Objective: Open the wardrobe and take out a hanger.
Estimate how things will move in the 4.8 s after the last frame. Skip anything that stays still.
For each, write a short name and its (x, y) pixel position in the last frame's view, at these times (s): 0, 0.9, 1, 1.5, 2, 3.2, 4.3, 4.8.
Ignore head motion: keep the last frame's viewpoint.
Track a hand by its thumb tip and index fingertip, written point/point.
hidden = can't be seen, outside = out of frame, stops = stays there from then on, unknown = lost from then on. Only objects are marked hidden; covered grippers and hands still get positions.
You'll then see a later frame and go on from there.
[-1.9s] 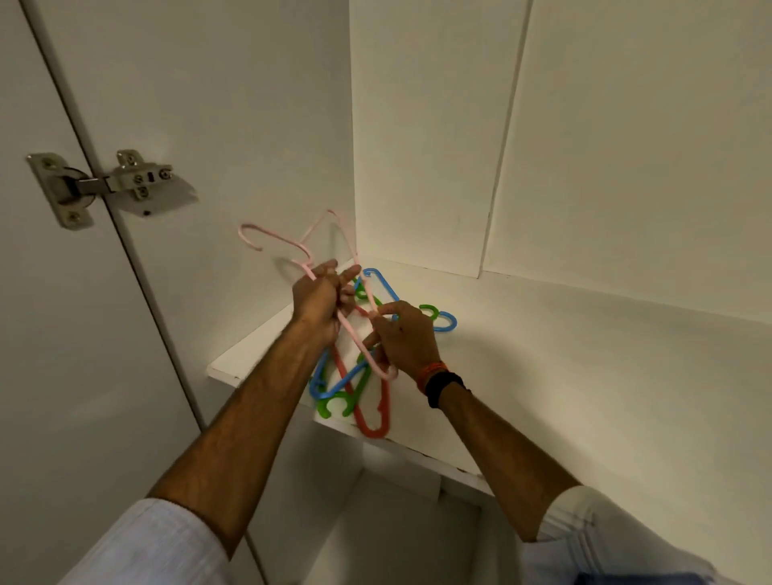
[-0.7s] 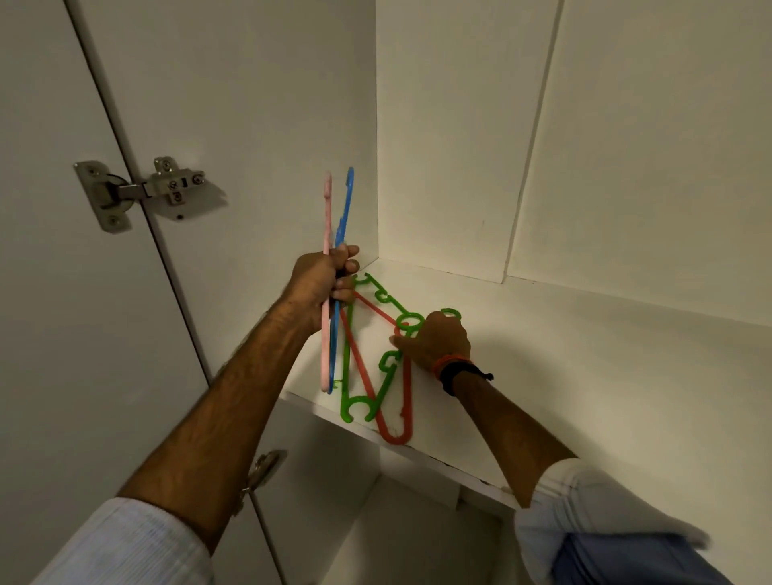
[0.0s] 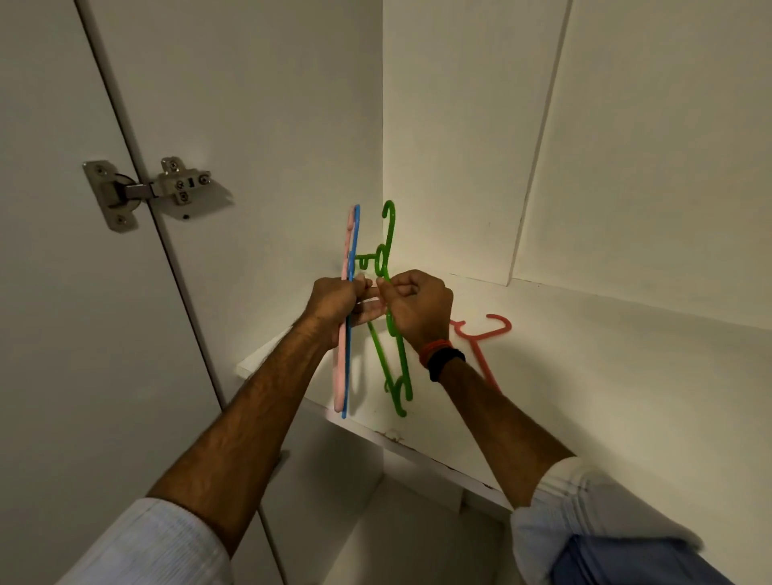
pink plastic hanger: (343, 320) (373, 329) (373, 329) (385, 331) (404, 328) outside hidden hidden
blue plastic hanger: (350, 320) (378, 329) (378, 329) (391, 334) (408, 329) outside hidden hidden
green plastic hanger: (388, 320) (387, 333) (387, 333) (399, 339) (417, 331) outside hidden hidden
red plastic hanger: (470, 350) (467, 361) (469, 364) (465, 357) (453, 337) outside hidden hidden
left hand: (363, 278)/(374, 285) (400, 285)/(396, 293) (402, 286)/(397, 293) (417, 290)/(415, 300) (428, 286)/(433, 293) unknown
right hand: (382, 280)/(388, 285) (475, 335)/(489, 326) (478, 332)/(493, 325) (458, 326)/(480, 333) (433, 301)/(423, 306) unknown

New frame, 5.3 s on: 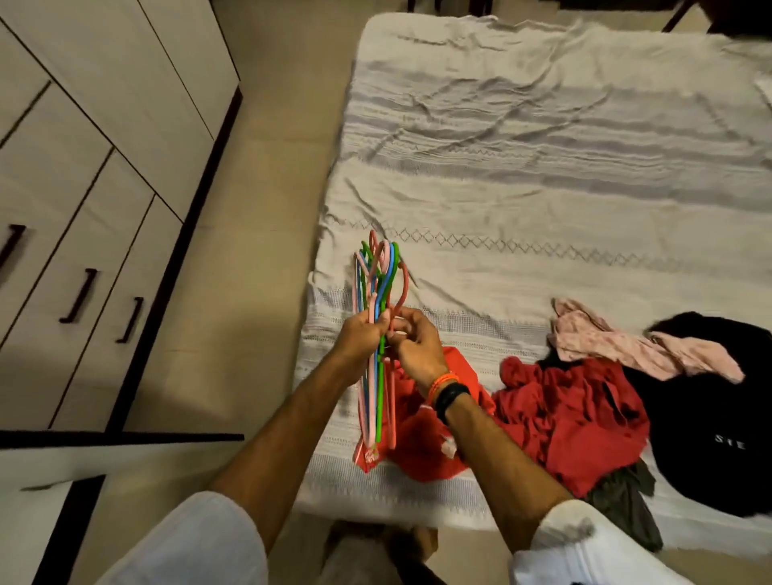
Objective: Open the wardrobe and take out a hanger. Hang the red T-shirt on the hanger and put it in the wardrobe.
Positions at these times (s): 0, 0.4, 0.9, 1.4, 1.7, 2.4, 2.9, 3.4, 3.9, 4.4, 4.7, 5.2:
pink plastic hanger: (367, 344) (362, 268) (376, 271) (375, 275) (375, 276) (370, 254) (368, 270) (385, 276) (418, 322) (491, 395) (506, 413) (501, 354)
blue plastic hanger: (374, 344) (369, 269) (396, 278) stops
green plastic hanger: (381, 344) (375, 271) (402, 281) stops
red plastic hanger: (391, 344) (385, 275) (397, 271) stops
red polo T-shirt with white trim: (425, 422) (425, 422) (425, 422) (425, 422) (425, 422) (425, 422) (425, 422) (425, 422) (425, 422) (429, 413) (421, 413) (430, 405)
left hand: (387, 316)/(395, 317) (385, 248)/(390, 255) (398, 307)/(386, 306) (385, 309)/(380, 310) (384, 308)/(380, 308) (385, 234)/(373, 225) (385, 246)/(375, 246) (396, 258)/(389, 254) (432, 297)/(425, 295) (458, 416)/(445, 396) (437, 417)/(423, 396) (432, 313)/(430, 333)
right hand: (393, 339)/(389, 317) (388, 278)/(384, 259) (419, 314)/(422, 307) (397, 306)/(411, 307) (402, 300)/(411, 301) (437, 271)/(430, 260) (404, 271)/(417, 253) (404, 271)/(400, 267) (433, 303)/(433, 305) (503, 372)/(502, 378) (519, 403)/(510, 400) (527, 336)/(518, 352)

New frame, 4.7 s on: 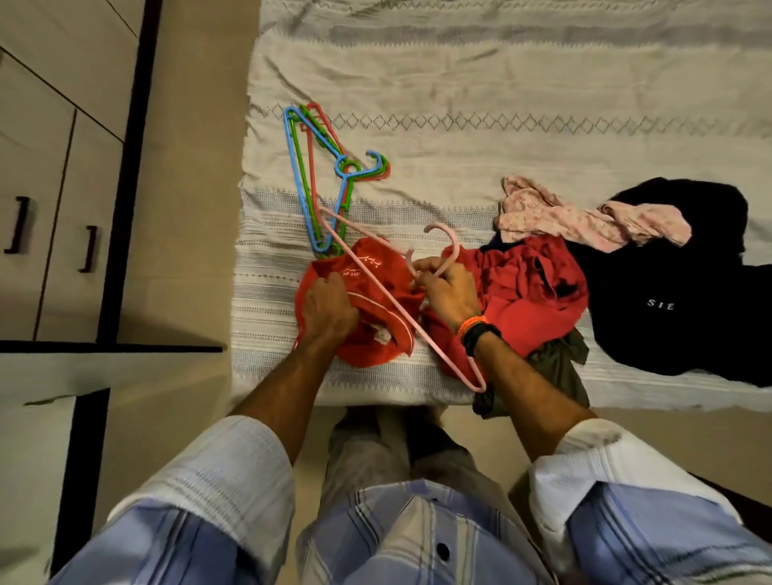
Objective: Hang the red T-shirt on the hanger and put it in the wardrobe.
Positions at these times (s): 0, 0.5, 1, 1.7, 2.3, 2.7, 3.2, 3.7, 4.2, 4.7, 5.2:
pink plastic hanger: (404, 289) (380, 223) (331, 98) (313, 103) outside outside (358, 46) (318, 62) (321, 74) (283, 85) (301, 77)
red polo T-shirt with white trim: (359, 308) (359, 298) (328, 241) (274, 215) (317, 192) (324, 182) (304, 196) (317, 207) (306, 208) (296, 208) (302, 185)
left hand: (350, 304)/(338, 285) (317, 190)/(327, 215) (180, 6)/(193, 19) outside outside (189, 35)/(201, 34) outside/(207, 28) (240, 12)/(249, 17) outside outside (256, 45)/outside
right hand: (420, 279)/(407, 275) (401, 197)/(392, 217) (343, 41)/(338, 60) (323, 61)/(315, 80) (290, 13)/outside outside (311, 22)/(341, 8) (272, 76)/(307, 48) (336, 9)/(338, 55) (248, 32)/(275, 66) (268, 33)/(275, 32)

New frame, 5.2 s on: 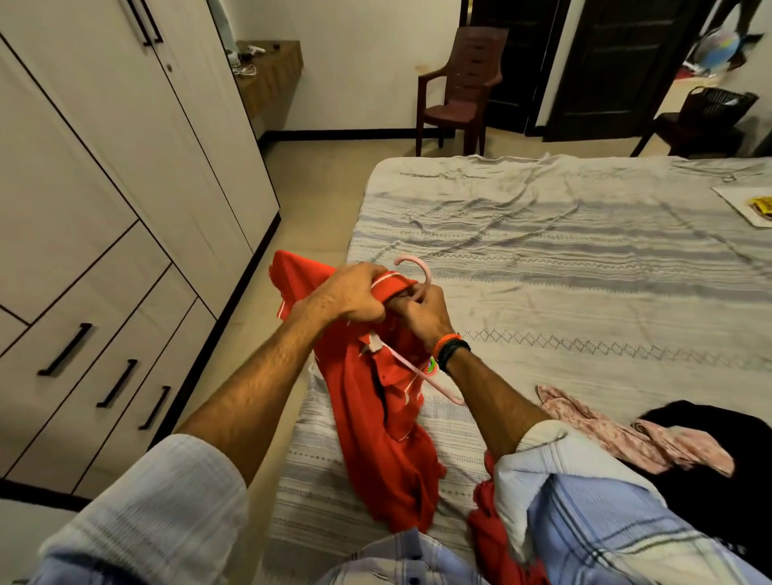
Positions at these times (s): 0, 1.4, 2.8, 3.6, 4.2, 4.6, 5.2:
pink plastic hanger: (398, 326) (370, 323) (352, 317) (341, 321) (350, 316) stops
red polo T-shirt with white trim: (376, 386) (379, 393) (369, 410) (373, 403) (374, 401) (374, 401) (383, 402)
left hand: (382, 317)/(390, 291) (368, 303)/(340, 296) (340, 308)/(338, 291) (346, 304)/(323, 305) (365, 304)/(341, 290) (367, 307)/(353, 303) (344, 298)/(336, 318)
right hand: (386, 307)/(392, 308) (410, 317)/(428, 330) (401, 346)/(407, 344) (442, 327)/(437, 324) (405, 310)/(414, 314) (391, 309)/(389, 305) (402, 314)/(403, 302)

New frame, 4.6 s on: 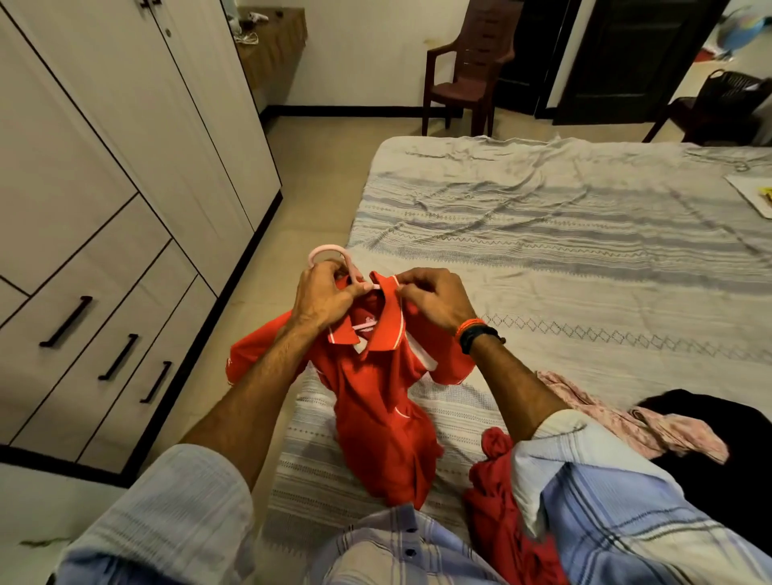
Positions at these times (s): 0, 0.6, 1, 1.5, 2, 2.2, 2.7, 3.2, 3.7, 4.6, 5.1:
pink plastic hanger: (359, 292) (360, 297) (369, 294) (370, 292) (383, 302) (385, 300) (374, 286) (393, 276) (397, 209) (504, 211) outside
red polo T-shirt with white trim: (376, 380) (385, 381) (384, 379) (383, 384) (382, 391) (383, 391) (380, 386) (391, 376) (384, 360) (452, 534) outside
left hand: (371, 286)/(357, 282) (349, 277)/(340, 297) (340, 281)/(335, 282) (384, 282)/(384, 273) (397, 289)/(397, 290) (397, 283)/(396, 281) (390, 270)/(387, 269) (351, 303)/(353, 283) (341, 219)/(326, 226) (314, 252)/(299, 223) outside/(359, 463)
right hand: (396, 288)/(393, 284) (407, 295)/(408, 282) (422, 296)/(426, 284) (415, 303)/(417, 285) (418, 251)/(417, 267) (401, 278)/(406, 282) (394, 286)/(390, 279) (431, 279)/(423, 265) (446, 219)/(479, 229) (687, 268)/(667, 245) unknown

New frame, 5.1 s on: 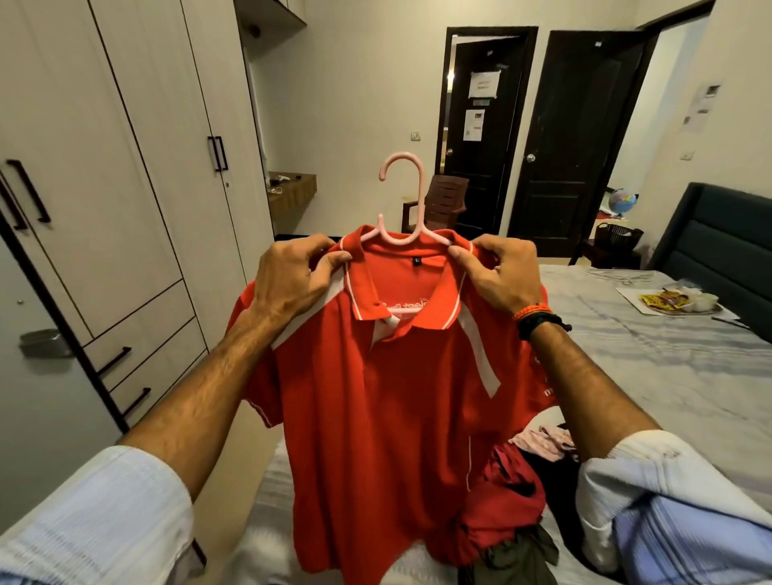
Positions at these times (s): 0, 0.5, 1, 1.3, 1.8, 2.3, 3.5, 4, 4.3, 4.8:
pink plastic hanger: (404, 245) (395, 320) (366, 383) (364, 392) (365, 409) stops
red polo T-shirt with white trim: (388, 398) (393, 457) (369, 454) (367, 453) (364, 472) (363, 465) (365, 467) stops
left hand: (346, 249)/(340, 249) (357, 322)/(346, 325) (339, 393)/(334, 396) (338, 402)/(337, 404) (340, 424)/(335, 416) (363, 436)/(363, 435) (364, 433)/(366, 434) (359, 442)/(363, 433) stops
right hand: (453, 243)/(461, 255) (432, 318)/(458, 336) (391, 386)/(403, 396) (385, 393)/(396, 401) (384, 415)/(394, 415) (369, 437)/(375, 435) (366, 431)/(365, 427) (366, 432)/(364, 432) stops

